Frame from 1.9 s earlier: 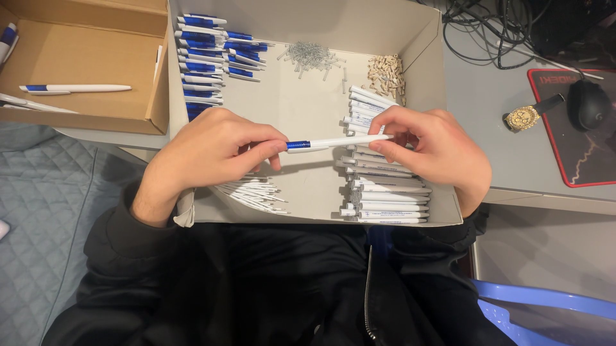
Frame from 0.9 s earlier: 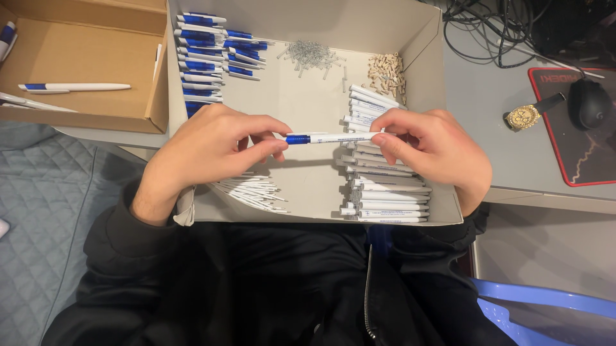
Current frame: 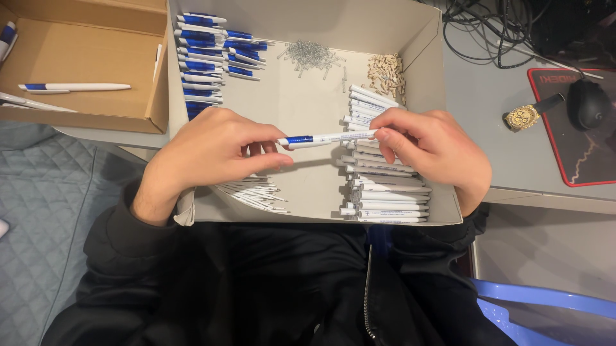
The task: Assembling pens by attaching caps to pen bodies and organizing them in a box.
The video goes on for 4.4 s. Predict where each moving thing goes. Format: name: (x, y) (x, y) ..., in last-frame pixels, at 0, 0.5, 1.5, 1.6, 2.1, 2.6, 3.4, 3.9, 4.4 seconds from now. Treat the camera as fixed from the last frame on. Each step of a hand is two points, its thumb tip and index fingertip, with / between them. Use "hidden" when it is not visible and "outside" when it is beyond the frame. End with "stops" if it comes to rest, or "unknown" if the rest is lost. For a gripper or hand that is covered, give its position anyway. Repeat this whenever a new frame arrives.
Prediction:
blue pen cap with white clip: (298, 140) (297, 143) (297, 139) (297, 138) (298, 135) (296, 133) (294, 135) (279, 106) (293, 63)
thin white ink refill: hidden hidden hidden hidden hidden hidden hidden (308, 119) (307, 135)
left hand: (288, 160)/(277, 161) (284, 147)/(275, 167) (284, 149)/(293, 136) (284, 147)/(292, 137) (281, 136)/(281, 147) (284, 140)/(290, 130) (275, 130)/(299, 116) (266, 111)/(283, 103) (283, 67)/(291, 56)
right hand: (385, 133)/(377, 140) (380, 137)/(377, 144) (386, 131)/(384, 150) (385, 131)/(384, 150) (376, 142)/(377, 138) (378, 140)/(375, 138) (376, 142)/(374, 137) (384, 133)/(377, 136) (378, 141)/(374, 144)

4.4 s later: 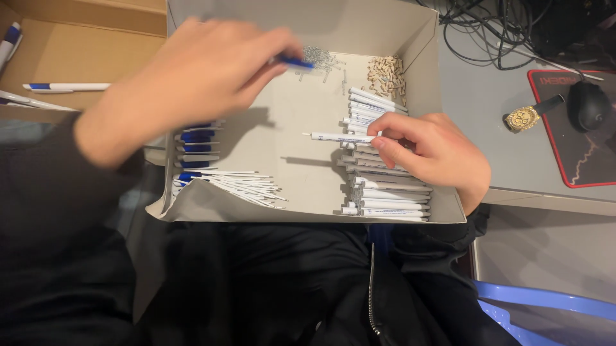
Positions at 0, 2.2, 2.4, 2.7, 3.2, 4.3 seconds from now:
white pen barrel: (350, 138) (352, 143) (352, 138) (361, 132) (369, 139) (366, 129)
thin white ink refill: (307, 135) (308, 141) (309, 134) hidden hidden (328, 132)
right hand: (377, 141)/(374, 143) (385, 143)/(372, 148) (383, 141)/(373, 144) (392, 141)/(379, 137) (355, 148)/(345, 108) (346, 135)/(333, 128)

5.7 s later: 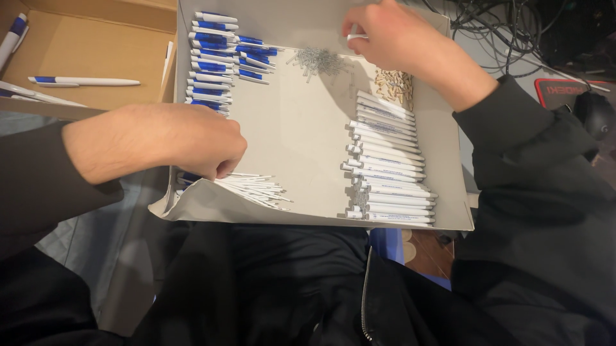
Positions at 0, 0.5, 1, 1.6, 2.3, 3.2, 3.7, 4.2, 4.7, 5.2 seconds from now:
white pen barrel: (364, 37) (370, 111) (386, 180) (388, 171) hidden hidden hidden hidden hidden hidden
white pen barrel: (97, 82) (97, 82) (97, 82) (103, 74) (309, 107) (339, 139) (342, 143) (341, 146) (345, 140) (344, 139)
blue pen cap with white clip: (44, 81) (44, 81) (44, 81) (51, 75) (258, 101) (286, 134) (289, 140) (291, 138) stops
left hand: (188, 154)/(211, 154) (168, 67)/(194, 66) (57, 59)/(39, 53) (78, 83)/(78, 71) (268, 108)/(271, 97) (276, 143)/(286, 127) (278, 147)/(289, 137) (281, 146)/(290, 137) (281, 151)/(293, 128) (282, 143)/(289, 136)
right hand: (357, 40)/(350, 38) (376, 124)/(363, 122) (383, 184)/(367, 175) (380, 181)/(371, 170) (377, 148)/(360, 123) (384, 141)/(385, 169) (384, 140)/(377, 166) (381, 146)/(387, 166) (386, 133)/(402, 164) (386, 133)/(401, 163)

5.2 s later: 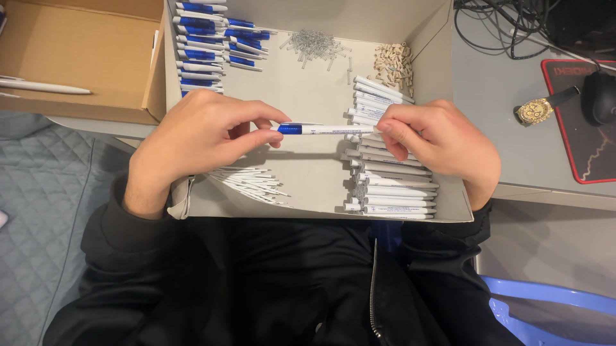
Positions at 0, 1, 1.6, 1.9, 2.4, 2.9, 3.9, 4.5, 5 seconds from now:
left hand: (275, 136)/(283, 128) (275, 128)/(279, 140) (273, 125)/(263, 155) (272, 126)/(263, 156) (271, 125)/(265, 156) (278, 136)/(278, 153) (278, 139)/(264, 165) (279, 138)/(261, 166) (273, 132)/(271, 162)
right hand: (385, 123)/(401, 153) (382, 129)/(389, 147) (376, 132)/(386, 139) (375, 134)/(388, 138) (375, 138)/(389, 132) (375, 134)/(390, 128) (383, 126)/(388, 144) (379, 129)/(387, 135) (376, 134)/(388, 129)

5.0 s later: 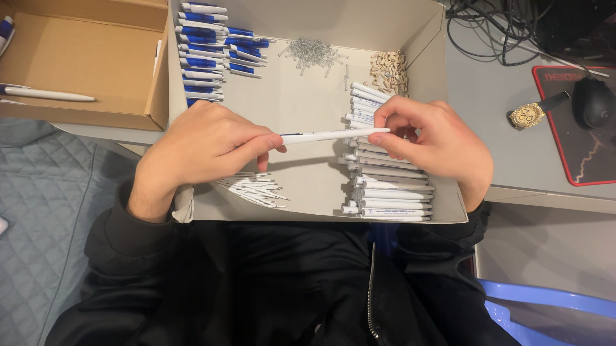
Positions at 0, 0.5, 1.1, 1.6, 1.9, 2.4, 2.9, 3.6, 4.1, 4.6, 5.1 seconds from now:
left hand: (272, 136)/(271, 166) (273, 135)/(273, 168) (279, 146)/(266, 166) (279, 142)/(284, 145) (278, 139)/(275, 155) (271, 133)/(267, 160) (273, 133)/(261, 167) (280, 153)/(266, 164) (277, 144)/(264, 167) (274, 136)/(264, 167) (283, 165)/(265, 163)
right hand: (373, 137)/(384, 132) (371, 140)/(383, 134) (380, 128)/(381, 147) (379, 130)/(383, 149) (375, 135)/(379, 146) (371, 141)/(381, 139) (369, 145)/(383, 137) (378, 128)/(388, 153) (373, 134)/(379, 145) (371, 142)/(380, 136) (374, 133)/(378, 147)

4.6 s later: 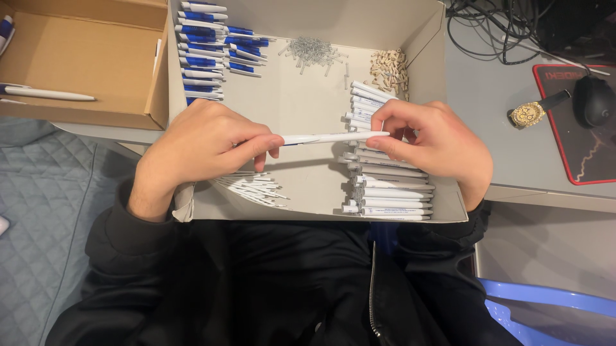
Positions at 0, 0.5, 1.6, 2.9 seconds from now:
left hand: (274, 136)/(264, 167) (283, 165)/(265, 163) (274, 140)/(262, 170) (281, 144)/(291, 122)
right hand: (370, 142)/(380, 135) (374, 132)/(378, 146) (368, 145)/(379, 139) (373, 140)/(376, 151)

